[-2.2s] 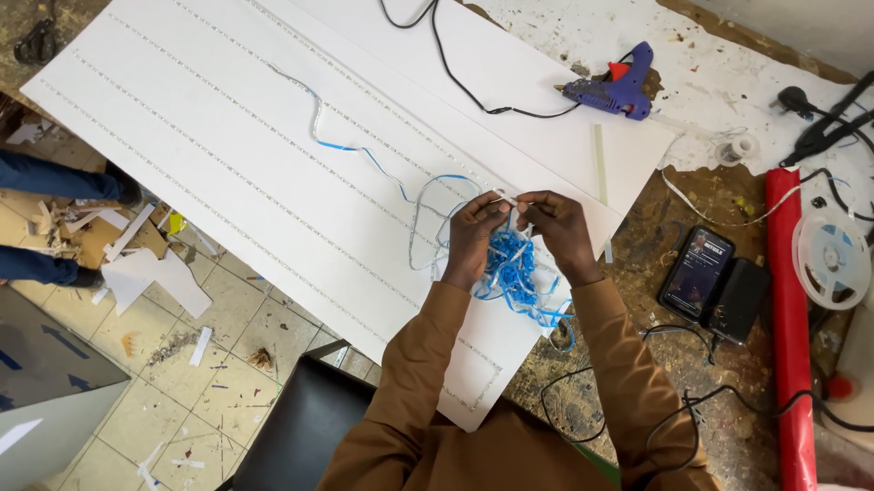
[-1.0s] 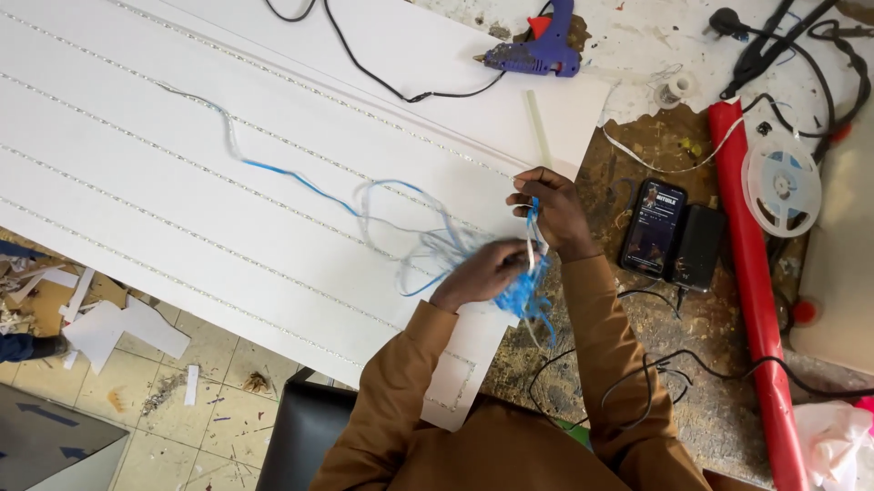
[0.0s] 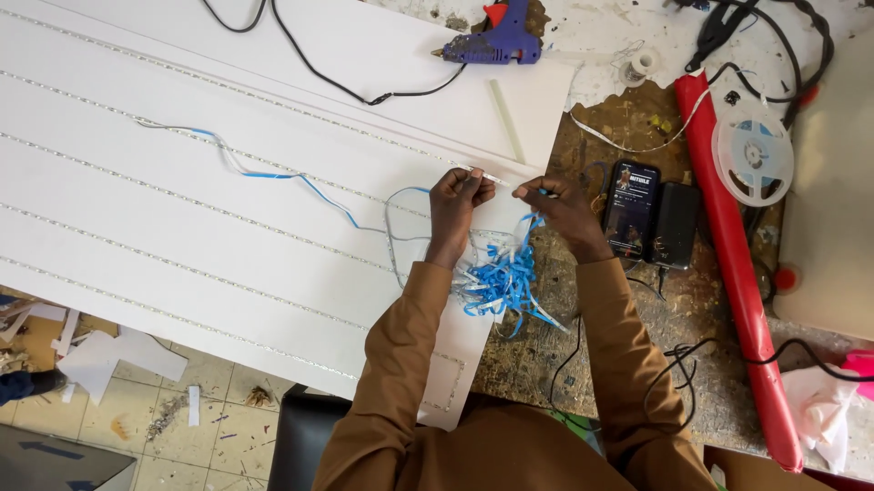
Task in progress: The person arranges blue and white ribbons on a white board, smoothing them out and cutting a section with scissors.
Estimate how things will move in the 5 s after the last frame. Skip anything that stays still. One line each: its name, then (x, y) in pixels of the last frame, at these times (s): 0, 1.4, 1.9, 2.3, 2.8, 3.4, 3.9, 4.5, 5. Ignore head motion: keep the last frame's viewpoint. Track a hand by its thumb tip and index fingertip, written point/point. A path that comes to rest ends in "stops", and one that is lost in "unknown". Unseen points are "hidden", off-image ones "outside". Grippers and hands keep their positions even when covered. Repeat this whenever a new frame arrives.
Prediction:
tangled blue and white ribbon: (500, 281) (501, 273) (499, 274) (506, 276) (506, 274) (500, 277) (484, 268) stops
left hand: (479, 170)/(482, 176) (485, 176)/(478, 174) (489, 200)/(488, 178) (504, 208)/(502, 181) (507, 209)/(512, 181) (501, 211)/(510, 185) (466, 198)/(442, 156) (350, 158)/(333, 120) (315, 148)/(298, 112)
right hand: (517, 187)/(516, 190) (524, 181)/(524, 178) (524, 183)/(521, 178) (524, 182)/(523, 180) (523, 182)/(520, 180) (510, 197)/(510, 175) (471, 204)/(490, 173) (453, 196)/(484, 168) (314, 157)/(324, 123)

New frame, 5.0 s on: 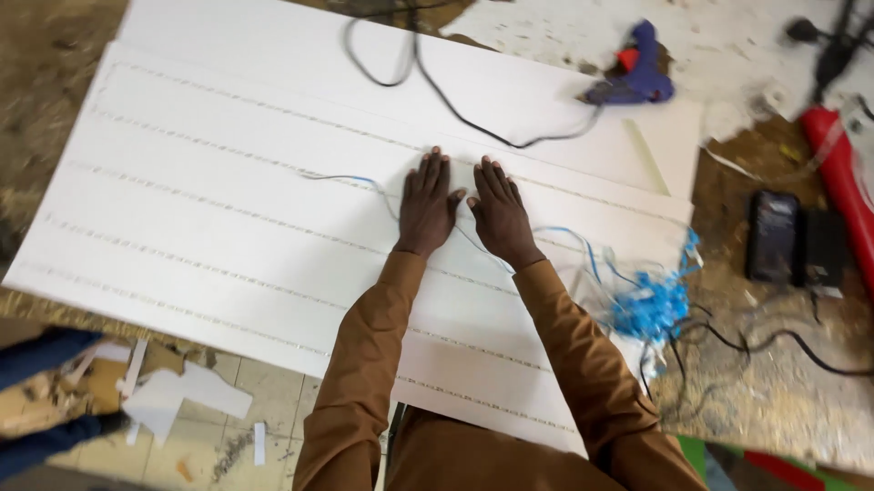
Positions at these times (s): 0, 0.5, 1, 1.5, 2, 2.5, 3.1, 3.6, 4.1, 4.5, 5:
tangled blue and white ribbon: (650, 306) (650, 306) (650, 306) (650, 306) (650, 306) (650, 306) (658, 316) (606, 311) (610, 302) stops
white board with rows of strips: (362, 252) (362, 252) (362, 252) (362, 252) (362, 252) (362, 252) (353, 230) (293, 248) (322, 261) (340, 223) (340, 223)
left hand: (465, 190)/(447, 157) (422, 181)/(402, 146) (329, 153)/(323, 118) (265, 136)/(246, 101) (220, 98)/(184, 75) (450, 190)/(442, 155) (465, 192)/(456, 161) (406, 194)/(391, 165) (427, 200)/(407, 166) (482, 194)/(463, 157) (407, 209)/(401, 177)
right hand: (466, 199)/(474, 167) (433, 193)/(449, 159) (407, 176)/(441, 153) (281, 154)/(301, 118) (378, 171)/(404, 139) (457, 194)/(477, 168) (648, 250)/(677, 242) (576, 248)/(604, 241) (461, 246)/(484, 215) (491, 231)/(514, 206) (480, 222)/(498, 200)

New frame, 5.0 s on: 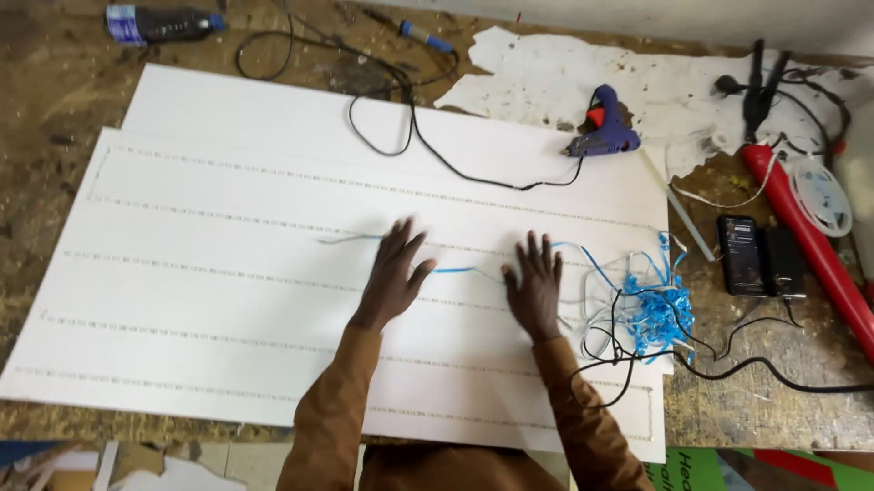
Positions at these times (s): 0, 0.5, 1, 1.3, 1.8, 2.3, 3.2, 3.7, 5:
black-handled scissors: outside outside outside outside outside outside (161, 362) (419, 391) (671, 310)
left hand: (436, 263)/(425, 233) (262, 295)/(263, 272) (199, 348)/(216, 316) (189, 395)/(202, 356) (114, 359)/(136, 341) outside (200, 327)/(231, 313) (420, 359)/(442, 348) (633, 225)/(638, 227)
right hand: (502, 265)/(516, 243) (280, 323)/(285, 289) (235, 359)/(255, 324) (198, 393)/(204, 361) (124, 368)/(139, 340) outside (155, 398)/(171, 377) (388, 405)/(393, 391) (670, 332)/(631, 331)

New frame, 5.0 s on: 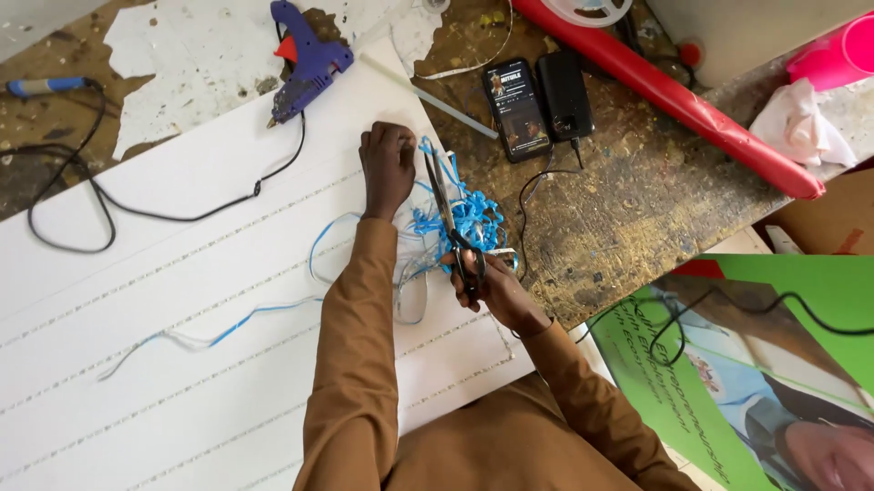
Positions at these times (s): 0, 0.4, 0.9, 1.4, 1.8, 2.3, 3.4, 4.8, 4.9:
black-handled scissors: (453, 232) (444, 236) (451, 215) (444, 204) stops
right hand: (468, 251)/(446, 262) (458, 260)/(445, 270) (459, 231)/(459, 254) (453, 221)/(446, 235) (454, 223)/(447, 238) (453, 222)/(447, 238) (454, 225)/(446, 234) (452, 233)/(447, 240) (458, 233)/(452, 236)

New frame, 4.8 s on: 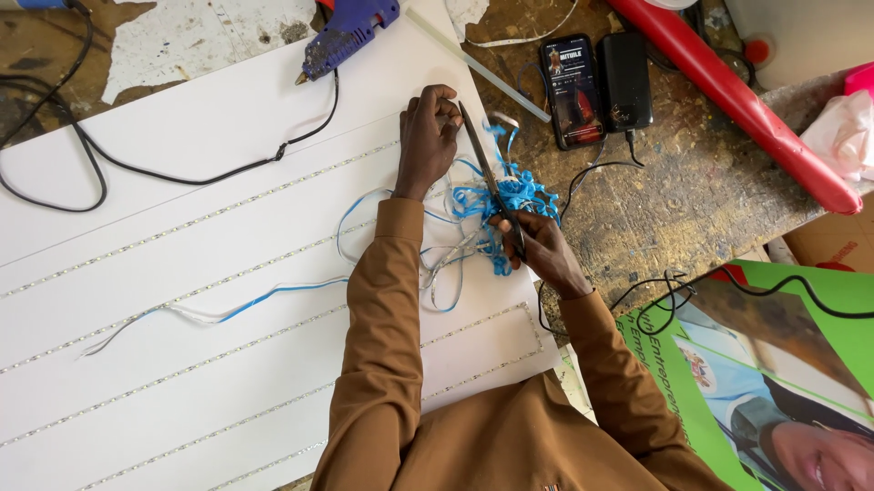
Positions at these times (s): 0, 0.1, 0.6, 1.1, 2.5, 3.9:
black-handled scissors: (494, 191) (497, 189) (516, 188) (518, 192) (518, 193) (524, 189)
left hand: (446, 128)/(454, 99) (450, 122)/(456, 101) (451, 118)/(470, 107) (448, 113)/(459, 109) (448, 111)/(452, 111) (445, 104)/(444, 93)
right hand: (502, 223)/(488, 228) (507, 223)/(492, 224) (514, 221)/(506, 220) stops

